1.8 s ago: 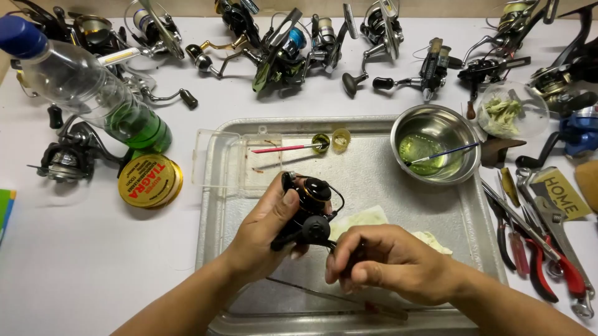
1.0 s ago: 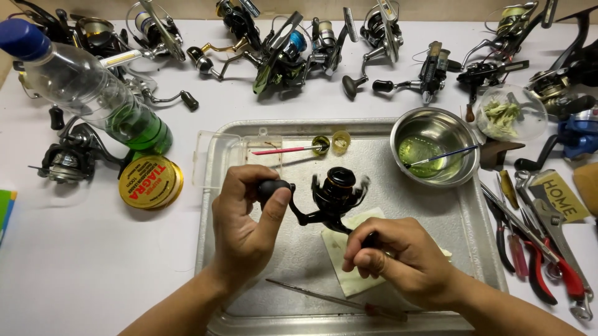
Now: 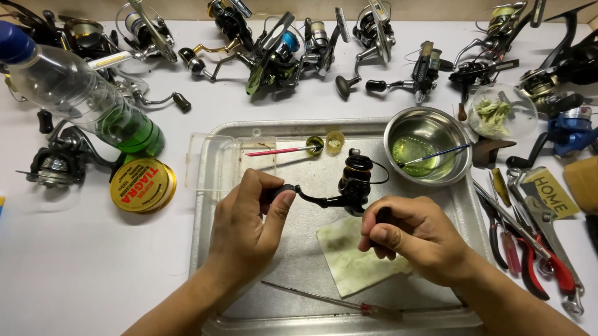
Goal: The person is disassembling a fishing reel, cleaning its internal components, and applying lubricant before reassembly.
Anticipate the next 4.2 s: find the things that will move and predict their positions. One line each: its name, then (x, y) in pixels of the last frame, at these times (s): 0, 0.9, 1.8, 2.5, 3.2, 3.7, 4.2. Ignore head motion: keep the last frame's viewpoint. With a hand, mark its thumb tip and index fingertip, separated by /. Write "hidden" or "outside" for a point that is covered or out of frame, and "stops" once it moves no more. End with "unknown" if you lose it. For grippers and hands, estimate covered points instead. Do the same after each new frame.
black and gold spinning reel: (355, 185) (362, 176) (347, 185) (338, 195) (340, 195) (328, 221) (393, 156)
left hand: (288, 196)/(280, 194) (351, 271)/(326, 257) (328, 285)/(317, 265) (314, 300)/(301, 282) (302, 283)/(285, 262) (278, 239)/(274, 232) (251, 187)/(251, 227)
right hand: (373, 232)/(367, 236) (394, 222)/(383, 226) (380, 245)/(371, 252) (377, 263)/(367, 266) (389, 259)/(375, 264) (368, 277)/(357, 279) (442, 210)/(427, 214)

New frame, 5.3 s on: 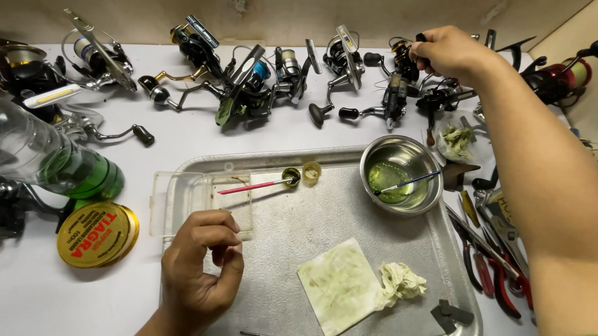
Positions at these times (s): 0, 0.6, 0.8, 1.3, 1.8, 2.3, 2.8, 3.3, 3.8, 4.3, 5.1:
silver and black spinning reel: (101, 62) (101, 62) (101, 62) (101, 62) (101, 62) (101, 62) (87, 40) (74, 22) hidden hidden (265, 260)
blue-rimmed spool with white line: (85, 48) (85, 48) (85, 48) (85, 48) (85, 48) (85, 48) hidden hidden hidden hidden (316, 248)
crumpled tissue: (401, 283) (401, 283) (401, 283) (375, 327) outside (410, 265) (404, 262) (408, 273) (409, 271) hidden hidden
left hand: (236, 243)/(234, 244) (239, 245)/(248, 248) (239, 243)/(246, 245) outside/(375, 296) outside (228, 292)/(246, 301) (93, 20)/outside (83, 36)/(84, 31) unknown
right hand: (416, 46)/(417, 61) (444, 126)/(449, 117) (411, 304)/(403, 268) outside/(385, 328) outside (443, 274)/(431, 262) (440, 279)/(423, 263) (430, 313)/(424, 288) (425, 290)/(416, 290) (368, 271)/(365, 264) (353, 229)/(343, 229)

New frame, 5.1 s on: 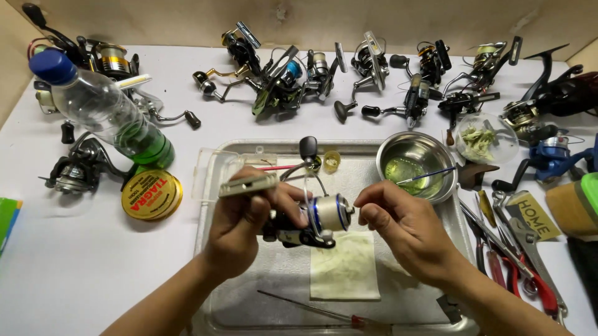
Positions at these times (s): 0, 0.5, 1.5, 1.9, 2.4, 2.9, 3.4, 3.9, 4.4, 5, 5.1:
silver and black spinning reel: (285, 219) (308, 240) (298, 247) (299, 248) (296, 247) (295, 244) (297, 238) (299, 241) (306, 246) stops
blue-rimmed spool with white line: (327, 213) (338, 223) (330, 236) (331, 239) (329, 242) (326, 235) (328, 228) (331, 231) stops
small round drag knob: (349, 211) (350, 224) (346, 236) (347, 239) (347, 241) (344, 234) (342, 229) (345, 231) (348, 234) stops
left hand: (260, 202)/(282, 206) (312, 260)/(305, 258) (297, 261)/(302, 252) (305, 266)/(300, 258) (292, 263)/(309, 240) (291, 254)/(306, 236) (287, 246)/(289, 235) (295, 249)/(307, 231) (308, 262)/(316, 238) (301, 256)/(313, 236) (304, 259)/(314, 237)
right hand: (363, 209)/(356, 211) (352, 229)/(358, 245) (348, 243)/(347, 242) (349, 229)/(354, 253) (356, 243)/(350, 234) (352, 243)/(353, 231) (359, 244)/(350, 249) (348, 236)/(346, 230) stops

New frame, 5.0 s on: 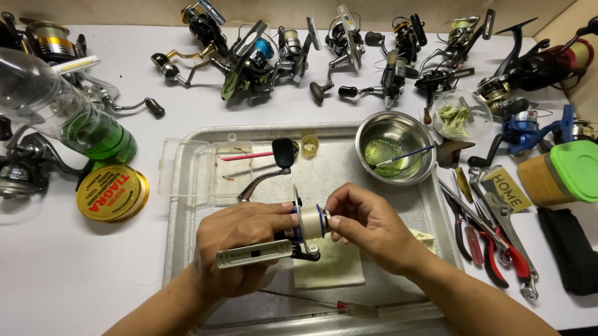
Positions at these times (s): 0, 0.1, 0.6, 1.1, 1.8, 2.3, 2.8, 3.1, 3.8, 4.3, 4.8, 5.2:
silver and black spinning reel: (282, 235) (282, 236) (283, 234) (279, 230) (280, 232) (281, 233) (284, 234) (283, 237) (281, 231) (283, 240) (280, 243) (258, 224)
blue-rimmed spool with white line: (310, 222) (311, 223) (312, 221) (310, 216) (309, 218) (307, 218) (312, 221) (312, 226) (306, 216) (309, 230) (309, 235) (295, 217)
small round drag knob: (326, 219) (328, 222) (327, 220) (324, 217) (325, 216) (324, 216) (328, 220) (327, 225) (322, 214) (326, 229) (326, 235) (336, 218)
left hand: (277, 249)/(289, 226) (280, 252)/(291, 227) (281, 250)/(291, 225) (279, 244)/(285, 223) (276, 245)/(284, 226) (279, 246)/(284, 224) (272, 245)/(286, 226) (271, 246)/(282, 224) (268, 236)/(279, 218) (281, 250)/(290, 230) (268, 240)/(279, 223) (238, 206)/(252, 205)
right hand: (329, 222)/(327, 212) (328, 225)/(326, 214) (335, 218)/(333, 217) (336, 224)/(332, 224) (335, 215)/(331, 212) (332, 213)/(331, 215) (333, 220)/(330, 217) (337, 222)/(332, 223) (335, 222)/(330, 226) (326, 234)/(327, 232) (330, 237)/(333, 232) (341, 217)/(345, 220)

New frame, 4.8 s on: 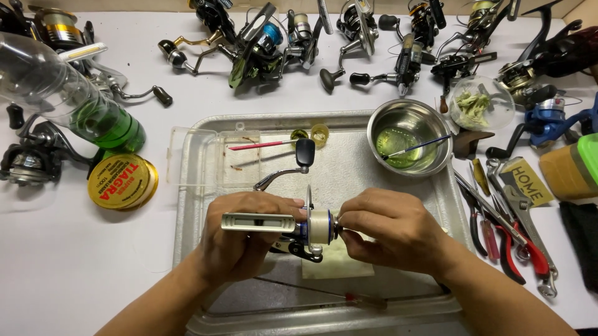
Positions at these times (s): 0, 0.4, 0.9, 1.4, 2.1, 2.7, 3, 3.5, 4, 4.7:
silver and black spinning reel: (289, 234) (267, 214) (257, 203) (251, 212) (252, 206) (232, 187) (228, 188) (246, 203) (279, 187) (273, 223)
blue-rimmed spool with white line: (320, 227) (305, 208) (296, 196) (296, 203) (298, 202) (320, 167) (306, 168) (301, 162) stops
small round drag knob: (336, 227) (346, 210) (353, 206) hidden hidden hidden hidden hidden hidden hidden
left hand: (277, 231)/(288, 213) (246, 196)/(261, 195) (226, 178)/(253, 187) (208, 200)/(237, 196) (220, 186)/(238, 186) (179, 163)/(207, 172) (179, 165)/(203, 175) (219, 210)/(232, 202) (224, 247)/(216, 203) (260, 235)/(284, 181)
right hand: (340, 228)/(343, 223) (352, 208)/(356, 211) (357, 206)/(356, 185) (342, 176)/(338, 175) (307, 227)/(294, 188) (322, 178)/(315, 152) (304, 179)/(298, 153) (288, 235)/(285, 158) (292, 221)/(297, 147) (280, 269)/(266, 191)

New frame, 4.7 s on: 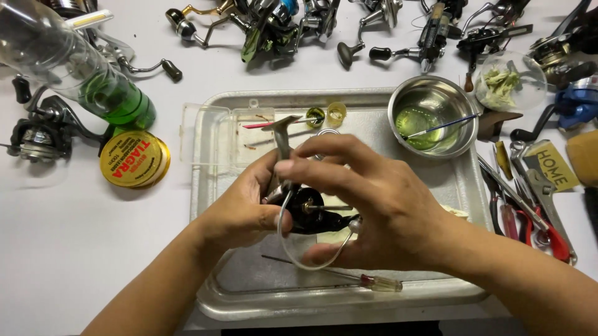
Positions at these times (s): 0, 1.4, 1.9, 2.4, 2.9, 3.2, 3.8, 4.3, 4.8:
silver and black spinning reel: (297, 205) (236, 147) (248, 156) (250, 155) (248, 153) (259, 161) (265, 160) (266, 160) (270, 161)
long screwdriver with clear and red handle: (335, 273) (428, 172) (383, 158) (381, 156) (378, 156) (381, 157) (379, 151) stops
left hand: (286, 218)/(306, 162) (261, 170)/(242, 134) (270, 177)/(241, 148) (272, 177)/(242, 148) (272, 176)/(241, 147) (279, 175)/(249, 156) (282, 176)/(256, 154) (277, 168)/(258, 155) (277, 169)/(262, 156)
right hand: (304, 252)/(293, 172) (481, 180)/(448, 172) (416, 159)/(403, 156) (408, 158)/(397, 157) (407, 160)/(397, 156) (406, 157)/(402, 160) (395, 153)/(399, 151) (380, 150)/(385, 144) (375, 150)/(382, 145)

